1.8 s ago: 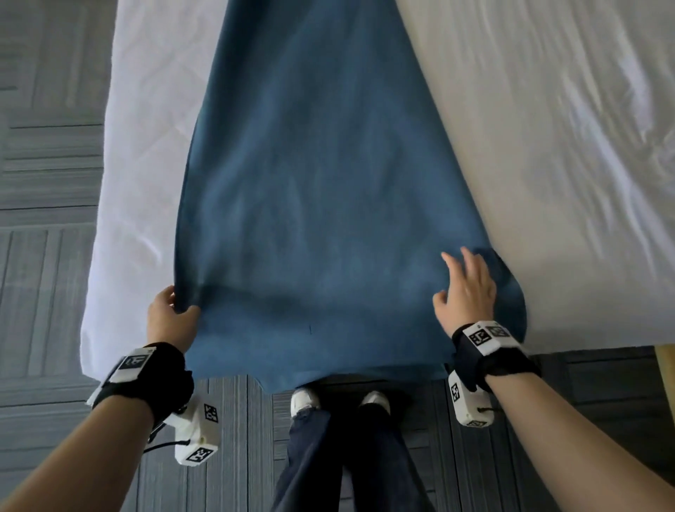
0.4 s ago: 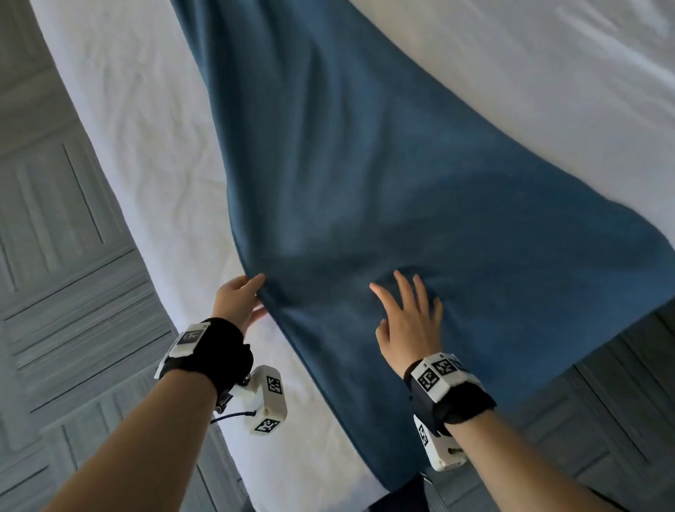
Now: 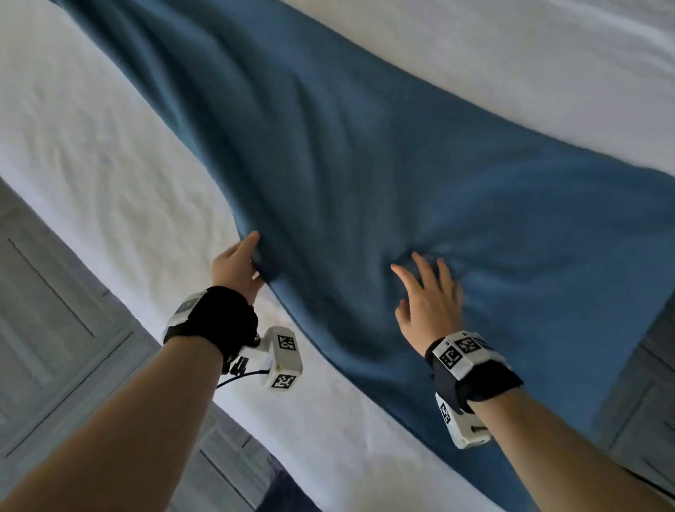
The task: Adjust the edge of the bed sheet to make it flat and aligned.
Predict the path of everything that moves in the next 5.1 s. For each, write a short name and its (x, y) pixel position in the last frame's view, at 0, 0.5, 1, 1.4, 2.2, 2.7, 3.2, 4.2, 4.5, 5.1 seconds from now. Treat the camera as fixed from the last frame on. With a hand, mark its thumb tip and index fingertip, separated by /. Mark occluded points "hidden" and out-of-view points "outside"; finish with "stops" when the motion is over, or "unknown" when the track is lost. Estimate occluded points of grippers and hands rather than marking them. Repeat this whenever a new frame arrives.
blue fabric bed runner: (390, 201) (362, 178) (345, 179) (303, 150) (350, 234) (350, 234) (353, 246) (351, 257) (358, 247) (377, 208)
left hand: (258, 236)/(263, 242) (193, 229)/(190, 236) (177, 203)/(185, 200) (121, 127)/(110, 122) (274, 110)/(283, 100) (360, 81)/(376, 66) (386, 83)/(382, 72) (355, 82)/(364, 85) (389, 69)/(394, 68) outside/(413, 6)
right hand: (403, 303)/(395, 265) (327, 280)/(328, 242) (280, 259)/(278, 221) (216, 200)/(238, 164) (364, 197)/(369, 174) (455, 169)/(489, 127) (468, 115)/(480, 107) (502, 113)/(499, 117) (517, 98)/(513, 100) (526, 75)/(522, 75)

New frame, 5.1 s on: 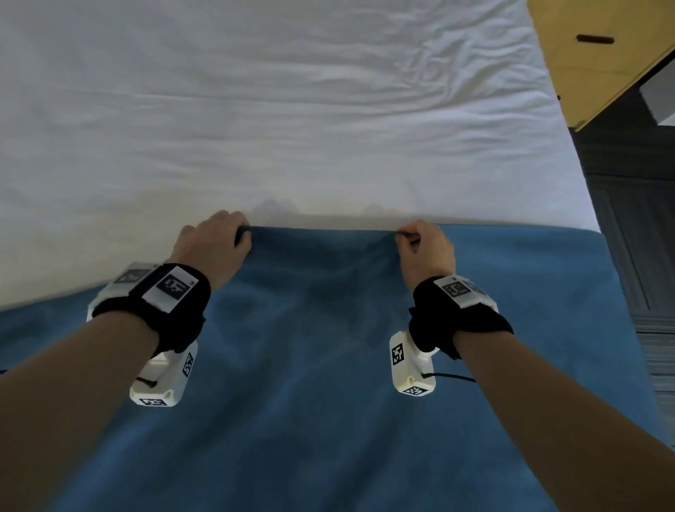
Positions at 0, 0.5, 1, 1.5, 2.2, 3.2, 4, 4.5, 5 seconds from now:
blue fabric bed runner: (327, 364) (323, 357) (276, 359) (264, 363) (256, 373) (181, 335) (142, 345) (162, 374) (162, 374)
left hand: (248, 227)/(245, 234) (241, 214)/(237, 219) (129, 265)/(124, 260) (141, 276)/(128, 220) outside/(135, 468) outside outside outside outside
right hand: (403, 234)/(397, 232) (357, 286)/(375, 234) (302, 293)/(296, 247) (258, 315)/(258, 260) outside outside outside outside/(4, 511) (6, 362)/(6, 309)

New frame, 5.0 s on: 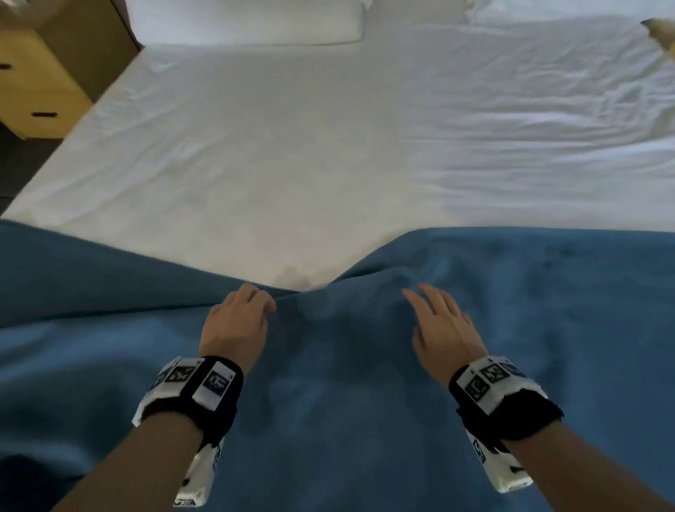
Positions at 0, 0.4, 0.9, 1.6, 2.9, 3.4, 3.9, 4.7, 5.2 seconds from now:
blue fabric bed runner: (343, 380) (333, 380) (332, 379) (326, 361) (328, 345) (320, 380) (288, 357) (233, 341) (214, 360)
left hand: (260, 311)/(272, 303) (280, 299)/(285, 276) (266, 271)/(265, 271) (243, 248)/(245, 227) (206, 272)/(207, 242) (162, 479)/(195, 422) outside outside outside
right hand: (416, 326)/(406, 285) (387, 283)/(358, 245) (379, 268)/(371, 262) (339, 286)/(354, 245) (280, 352)/(260, 320) outside/(321, 490) outside outside/(12, 486) outside

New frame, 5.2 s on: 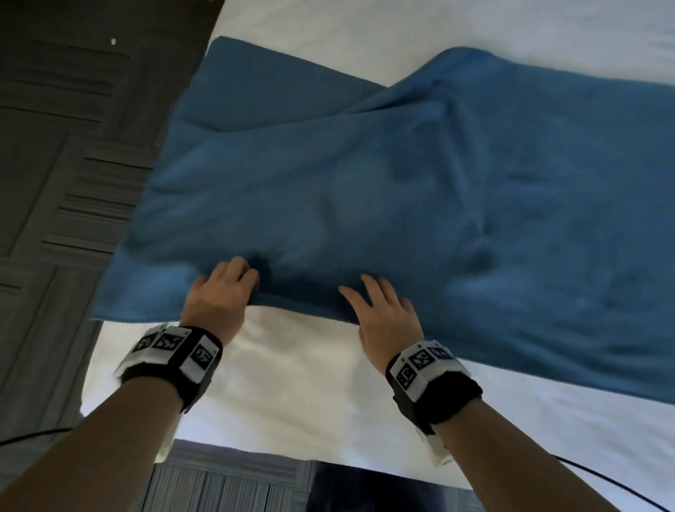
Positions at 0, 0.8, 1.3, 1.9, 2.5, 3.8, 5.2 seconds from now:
blue fabric bed runner: (401, 211) (376, 227) (390, 233) (390, 233) (381, 206) (383, 208) (370, 198)
left hand: (234, 298)/(244, 296) (115, 335)/(127, 315) (203, 272)/(210, 245) (292, 140)/(300, 135) (290, 71)/(306, 46) (286, 122)/(296, 100) (87, 309)/(100, 306)
right hand: (366, 319)/(344, 285) (312, 360)/(313, 351) (348, 281)/(346, 278) (437, 135)/(427, 129) (438, 87)/(434, 80) (367, 149)/(365, 116) (197, 316)/(193, 303)

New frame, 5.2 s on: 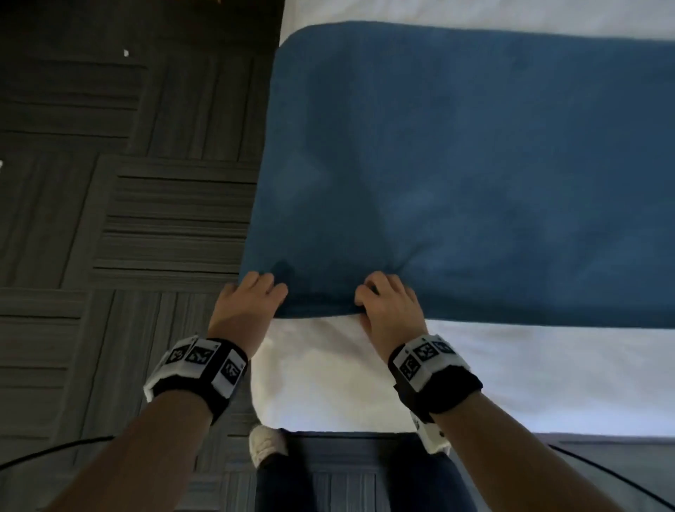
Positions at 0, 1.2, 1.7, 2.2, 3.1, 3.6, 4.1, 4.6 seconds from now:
blue fabric bed runner: (464, 179) (465, 214) (465, 214) (461, 222) (451, 209) (456, 217) (453, 203) (449, 206)
left hand: (256, 315)/(268, 311) (283, 170)/(304, 153) (308, 58)/(319, 28) (289, 30)/(284, 27) (328, 93)/(349, 77) (357, 70)/(371, 27) (336, 21)/(327, 20) (322, 41)/(319, 31)
right hand: (369, 308)/(357, 297) (359, 190)/(361, 168) (333, 108)/(362, 87) (307, 105)/(335, 84) (302, 256)/(332, 253) (342, 261)/(371, 314) (300, 303)/(289, 310) (309, 288)/(307, 317)

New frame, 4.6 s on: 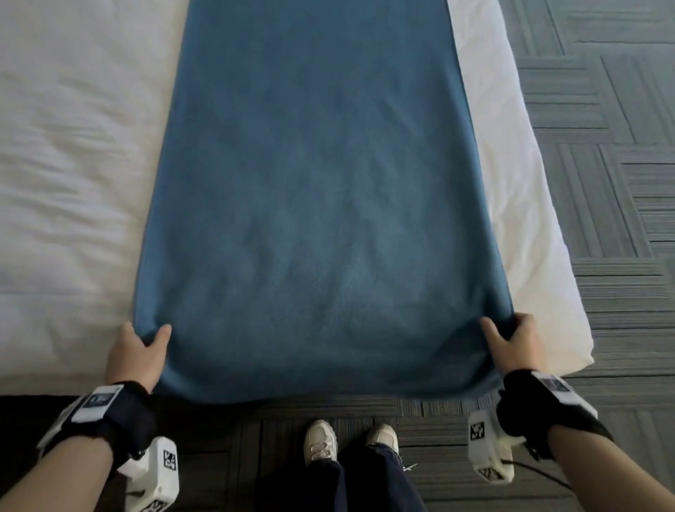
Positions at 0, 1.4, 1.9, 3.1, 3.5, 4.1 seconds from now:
left hand: (164, 328)/(141, 334) (141, 297)/(133, 310) (147, 296)/(135, 309) (131, 326)/(123, 339) (138, 284)/(130, 298) (143, 293)/(134, 304)
right hand: (482, 320)/(506, 321) (496, 295)/(507, 296) (485, 291)/(503, 292) (497, 312)/(507, 321) (489, 280)/(496, 286) (489, 286)/(500, 293)

